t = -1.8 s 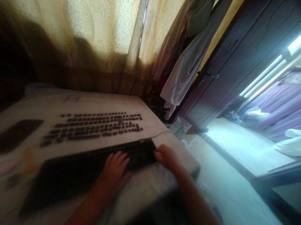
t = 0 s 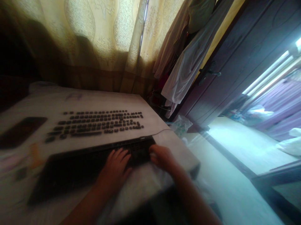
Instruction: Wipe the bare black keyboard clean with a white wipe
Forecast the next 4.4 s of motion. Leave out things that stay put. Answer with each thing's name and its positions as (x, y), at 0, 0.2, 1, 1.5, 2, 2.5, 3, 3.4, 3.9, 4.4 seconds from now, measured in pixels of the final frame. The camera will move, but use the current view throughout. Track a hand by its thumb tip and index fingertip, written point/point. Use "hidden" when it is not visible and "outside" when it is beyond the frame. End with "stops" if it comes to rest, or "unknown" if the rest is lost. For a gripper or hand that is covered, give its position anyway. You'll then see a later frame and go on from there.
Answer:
black keyboard without keycaps: (100, 162) (100, 162) (103, 162) (102, 162) (102, 164) (102, 162) (105, 160) (108, 157) (107, 160) (107, 160)
small white wipe: (152, 154) (150, 155) (143, 157) (146, 157) (144, 161) (145, 146) (128, 137) (127, 143) (118, 154) (125, 152)
left hand: (129, 167)/(130, 156) (129, 167)/(130, 155) (104, 179)/(105, 160) (105, 180)/(105, 162) (105, 183)/(105, 162) (106, 181)/(106, 162) (104, 178)/(109, 166) (104, 176)/(114, 168) stops
right hand: (153, 157)/(149, 154) (151, 157)/(148, 155) (145, 156)/(143, 157) (149, 157)/(146, 158) (146, 162)/(143, 163) (146, 147)/(145, 148) (132, 137)/(129, 137) (127, 144)/(124, 143) (120, 154)/(116, 156) (126, 151)/(123, 153)

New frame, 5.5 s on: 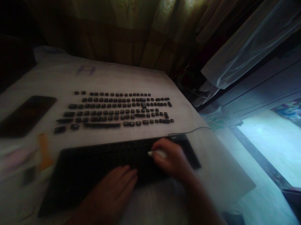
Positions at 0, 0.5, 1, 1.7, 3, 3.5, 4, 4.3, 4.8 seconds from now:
small white wipe: (156, 154) (153, 157) (152, 156) (146, 159) (133, 183) (133, 194) (121, 189) (122, 196) (135, 159)
left hand: (123, 191)/(137, 180) (123, 192)/(137, 180) (123, 193)/(138, 180) (121, 193)/(137, 180) (125, 181)/(125, 180) (115, 198)/(122, 195) (120, 183)/(115, 201) (124, 183)/(117, 205) (60, 160)/(68, 151)
right hand: (156, 152)/(153, 152) (153, 157)/(149, 155) (153, 157)/(149, 155) (146, 160)/(141, 157) (132, 185)/(127, 183) (129, 192)/(125, 194) (126, 194)/(117, 195) (128, 194)/(121, 203) (137, 157)/(134, 163)

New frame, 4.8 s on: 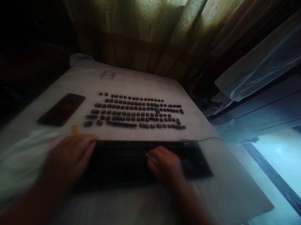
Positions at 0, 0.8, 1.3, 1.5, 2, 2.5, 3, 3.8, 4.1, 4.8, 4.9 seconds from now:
black keyboard without keycaps: (145, 161) (146, 161) (147, 161) (147, 162) (149, 165) (148, 165) (164, 158) (164, 158) (165, 159) (165, 162) (164, 162)
small white wipe: (150, 157) (148, 164) (147, 162) (149, 162) (144, 162) (147, 167) (161, 157) (157, 154) (157, 156) (160, 160) (159, 158)
left hand: (94, 147)/(96, 142) (91, 143)/(93, 142) (91, 143)/(93, 142) (91, 142)/(93, 142) (93, 144)/(95, 145) (93, 149)/(93, 149) (105, 157)/(111, 146) (108, 147)/(109, 136) (112, 145)/(114, 138) (110, 148)/(112, 144) (109, 149)/(112, 143)
right hand: (152, 156)/(149, 161) (150, 163)/(146, 167) (150, 161)/(148, 165) (152, 161)/(150, 166) (148, 161)/(145, 166) (149, 167)/(145, 170) (164, 158)/(160, 160) (159, 154)/(155, 157) (160, 155)/(155, 159) (161, 158)/(157, 163) (161, 157)/(156, 160)

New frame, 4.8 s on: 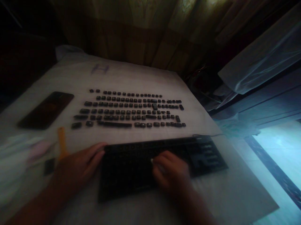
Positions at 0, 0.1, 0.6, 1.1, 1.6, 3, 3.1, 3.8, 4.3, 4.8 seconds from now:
small white wipe: (156, 164) (155, 162) (155, 163) (155, 164) (151, 166) (150, 165) (151, 165) (148, 161) (149, 164) (149, 164)
right hand: (157, 162)/(153, 166) (157, 160)/(152, 164) (156, 162)/(151, 167) (158, 163)/(153, 167) (153, 164)/(149, 168) (153, 164)/(149, 168) (154, 163)/(151, 167) (151, 160)/(146, 162) (151, 163)/(146, 168) (151, 162)/(146, 164)

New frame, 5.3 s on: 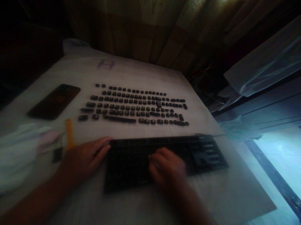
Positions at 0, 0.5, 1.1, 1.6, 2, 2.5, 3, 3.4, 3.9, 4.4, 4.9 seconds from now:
small white wipe: (152, 160) (151, 160) (146, 158) (146, 160) (140, 162) (146, 161) (140, 159) (140, 161) (141, 163) (138, 164) (142, 163)
right hand: (155, 159)/(150, 164) (153, 156)/(147, 158) (148, 157)/(144, 161) (149, 160)/(145, 165) (144, 162)/(140, 167) (149, 159)/(146, 164) (143, 157)/(138, 160) (142, 160)/(138, 164) (143, 162)/(137, 165) (140, 162)/(136, 167) (142, 160)/(138, 162)

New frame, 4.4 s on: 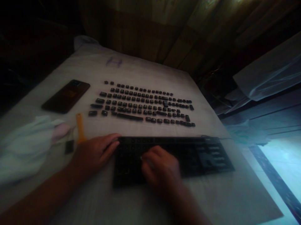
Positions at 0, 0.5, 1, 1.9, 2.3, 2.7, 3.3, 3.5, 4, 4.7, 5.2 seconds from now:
small white wipe: (145, 161) (149, 160) (141, 157) (151, 161) (139, 168) (141, 175) (140, 163) (139, 160) (137, 159) (136, 163) (136, 162)
left hand: (117, 143)/(119, 137) (117, 143)/(120, 137) (117, 142)/(120, 137) (117, 147)/(121, 140) (132, 171)/(136, 159) (129, 170)/(131, 172) (117, 157)/(117, 166) (110, 146)/(111, 153) (106, 135)/(107, 135) (115, 144)/(120, 138) (116, 145)/(120, 138)
right hand: (147, 159)/(143, 163) (150, 157)/(146, 159) (144, 156)/(139, 161) (150, 158)/(147, 159) (146, 165)/(143, 169) (137, 175)/(133, 172) (143, 162)/(136, 166) (143, 157)/(137, 160) (141, 156)/(136, 162) (139, 163)/(133, 166) (143, 162)/(138, 166)

